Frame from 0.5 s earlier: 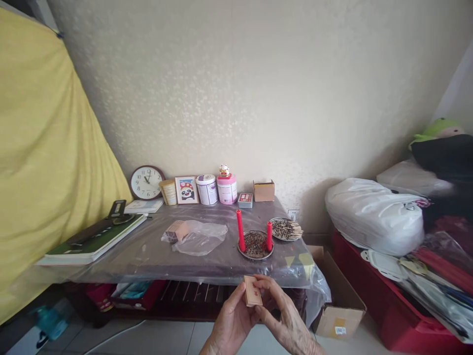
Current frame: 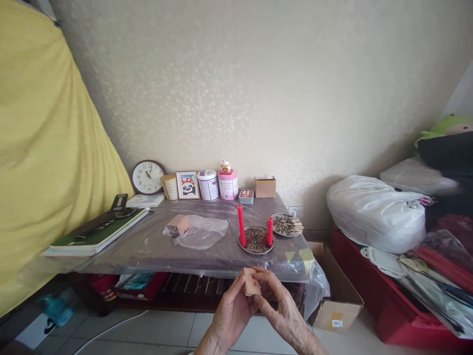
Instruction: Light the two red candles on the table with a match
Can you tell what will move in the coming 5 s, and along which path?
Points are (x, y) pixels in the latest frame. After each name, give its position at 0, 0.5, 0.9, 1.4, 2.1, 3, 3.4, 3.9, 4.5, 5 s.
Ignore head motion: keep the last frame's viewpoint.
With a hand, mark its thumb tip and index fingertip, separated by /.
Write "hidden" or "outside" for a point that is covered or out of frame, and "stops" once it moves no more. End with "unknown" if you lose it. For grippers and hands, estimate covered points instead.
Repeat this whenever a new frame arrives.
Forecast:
small brown matchbox: (251, 282) (253, 283) (254, 283) (254, 282) (253, 282) (259, 300) (260, 302) (256, 307) (256, 312) (256, 315)
left hand: (245, 275)/(258, 272) (245, 276)/(255, 271) (247, 277)/(257, 271) (247, 279)/(255, 268) (247, 279)/(253, 268) (252, 288)/(263, 281) (255, 290)/(267, 294) (256, 295)/(266, 298) (259, 298)/(270, 300) (260, 301)/(271, 303)
right hand: (258, 296)/(252, 280) (259, 294)/(254, 278) (259, 295)/(255, 275) (261, 296)/(256, 278) (264, 298)/(255, 286) (269, 283)/(269, 287) (268, 282)/(271, 288) (270, 289)/(267, 292) (269, 296)/(262, 299) (271, 302)/(264, 306)

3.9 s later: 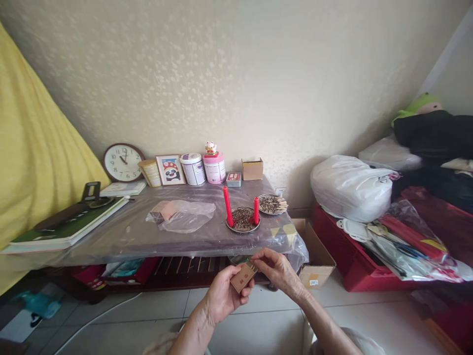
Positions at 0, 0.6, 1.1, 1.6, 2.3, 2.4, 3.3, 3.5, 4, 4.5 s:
wooden match: hidden hidden hidden hidden hidden hidden hidden (250, 269) (252, 265) (259, 257)
left hand: (243, 267)/(252, 269) (246, 270)/(256, 270) (246, 272)/(257, 273) (247, 271)/(256, 274) (247, 274)/(257, 276) (248, 274)/(258, 277) (247, 273)/(256, 273) (246, 270)/(255, 270) (246, 268)/(254, 267) (241, 264)/(249, 257)
right hand: (256, 261)/(253, 264) (255, 267)/(249, 270) (257, 271)/(251, 275) (256, 272)/(250, 275) (259, 274)/(252, 278) (259, 275)/(253, 278) (260, 273)/(256, 274) (256, 268)/(253, 268) (257, 262)/(261, 266) (265, 248)/(270, 254)

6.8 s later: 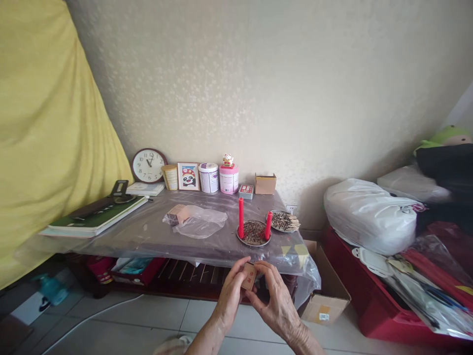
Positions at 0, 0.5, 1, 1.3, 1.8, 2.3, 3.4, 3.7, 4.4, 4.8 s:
small brown matchbox: (249, 276) (257, 270) (260, 269) (258, 272) (258, 273) (255, 270) stops
wooden match: (251, 263) hidden hidden hidden hidden (274, 256) (263, 266) stops
left hand: (245, 270)/(249, 258) (244, 264)/(251, 263) (254, 274)/(254, 258) (256, 278)/(257, 262) (258, 278)/(259, 266) (252, 273)/(254, 263) (254, 274)/(256, 265) stops
right hand: (252, 291)/(253, 269) (262, 279)/(264, 263) (265, 277)/(266, 263) (262, 279)/(263, 265) (264, 278)/(263, 265) (285, 260)/(283, 254) (271, 269)/(267, 267) (270, 271)/(265, 268) stops

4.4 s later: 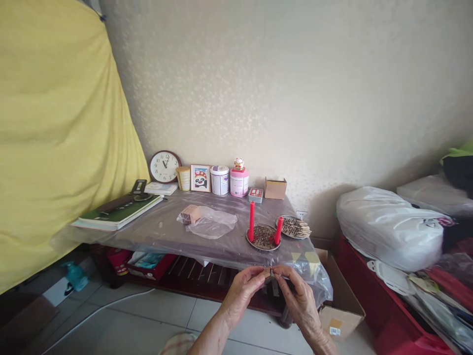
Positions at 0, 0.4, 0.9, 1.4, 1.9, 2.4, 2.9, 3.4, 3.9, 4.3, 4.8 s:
small brown matchbox: (265, 271) (265, 274) (265, 273) (266, 272) (264, 270) (264, 264) (262, 261) (262, 261) (263, 262) (264, 263) (265, 264)
wooden match: (271, 270) (271, 273) (271, 271) (271, 272) (271, 267) (272, 261) (269, 257) (272, 256) (282, 254) (273, 259) (282, 257)
left hand: (265, 276)/(268, 270) (265, 276)/(267, 271) (265, 277)/(268, 270) (265, 276)/(266, 269) (264, 274)/(267, 267) (262, 268)/(265, 262) (258, 263)/(261, 259) stops
right hand: (279, 276)/(274, 274) (278, 276)/(273, 274) (277, 276)/(273, 274) (277, 275)/(273, 274) (278, 273)/(274, 269) (278, 264)/(274, 263) (276, 263)/(273, 259) (282, 265)/(277, 261) (290, 259)/(286, 257) (282, 266)/(279, 263) (287, 261)/(282, 262)

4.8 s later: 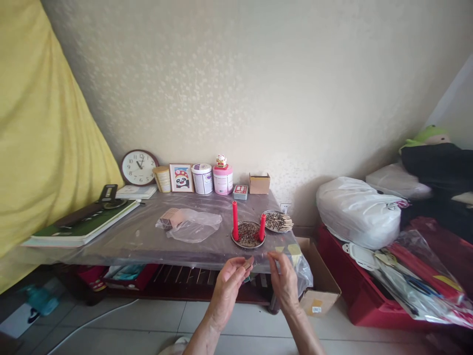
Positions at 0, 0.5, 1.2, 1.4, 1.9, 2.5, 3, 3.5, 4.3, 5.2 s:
small brown matchbox: (248, 263) (242, 259) (235, 256) (236, 257) stops
wooden match: (265, 253) (267, 251) (277, 248) (277, 247) (277, 244) (275, 231) (272, 224) (271, 218) (270, 213) (270, 212)
left hand: (242, 264)/(245, 260) (238, 261)/(241, 258) (231, 257)/(236, 253) (231, 257)/(235, 254) stops
right hand: (269, 257)/(265, 258) (275, 254)/(273, 255) (284, 251)/(281, 254) (284, 250)/(282, 254) (284, 246)/(283, 250) (283, 232)/(281, 236) (280, 223)/(278, 226) (277, 219)/(278, 221) (276, 213)/(276, 217) (275, 214)/(276, 217)

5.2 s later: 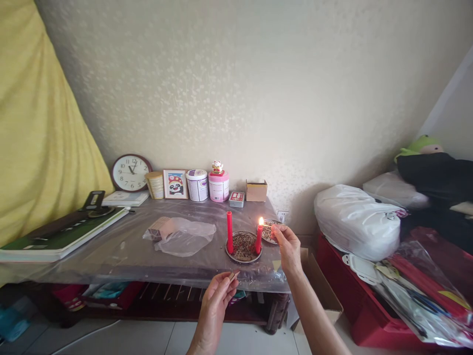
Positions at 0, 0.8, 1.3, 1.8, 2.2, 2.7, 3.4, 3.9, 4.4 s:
wooden match: (267, 225) (265, 222) (241, 218) (234, 213) stops
right hand: (273, 227)/(274, 230) (272, 227)/(273, 228) (248, 221)/(248, 223) (239, 216)/(240, 218) stops

